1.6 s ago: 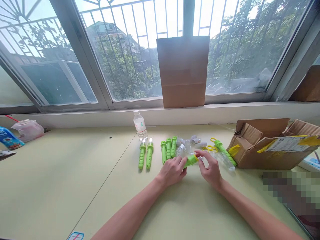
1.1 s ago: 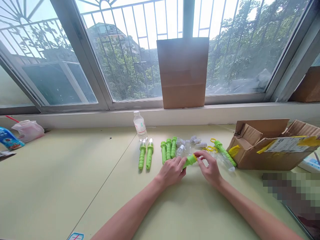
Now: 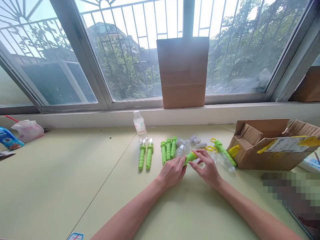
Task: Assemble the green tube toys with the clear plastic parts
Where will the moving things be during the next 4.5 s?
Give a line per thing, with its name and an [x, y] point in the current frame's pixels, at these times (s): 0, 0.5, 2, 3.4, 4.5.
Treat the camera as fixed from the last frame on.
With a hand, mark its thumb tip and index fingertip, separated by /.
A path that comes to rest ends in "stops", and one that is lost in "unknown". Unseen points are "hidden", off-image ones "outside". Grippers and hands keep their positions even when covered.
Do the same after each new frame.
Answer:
left hand: [185, 166]/[186, 158] [185, 166]/[186, 158] [186, 166]/[188, 160] [186, 165]/[184, 160] [187, 161]/[186, 166]
right hand: [191, 162]/[190, 151] [191, 162]/[189, 151] [189, 162]/[196, 159] stops

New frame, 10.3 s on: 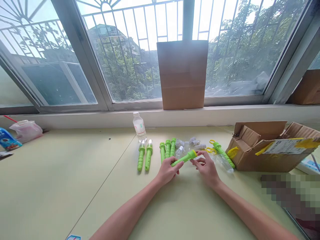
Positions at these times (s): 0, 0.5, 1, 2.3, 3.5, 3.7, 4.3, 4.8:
left hand: [183, 162]/[179, 167] [182, 164]/[181, 161] [183, 164]/[180, 163] [182, 164]/[181, 159] [183, 163]/[182, 164] [184, 161]/[182, 164] [184, 161]/[181, 167] [183, 159]/[180, 167]

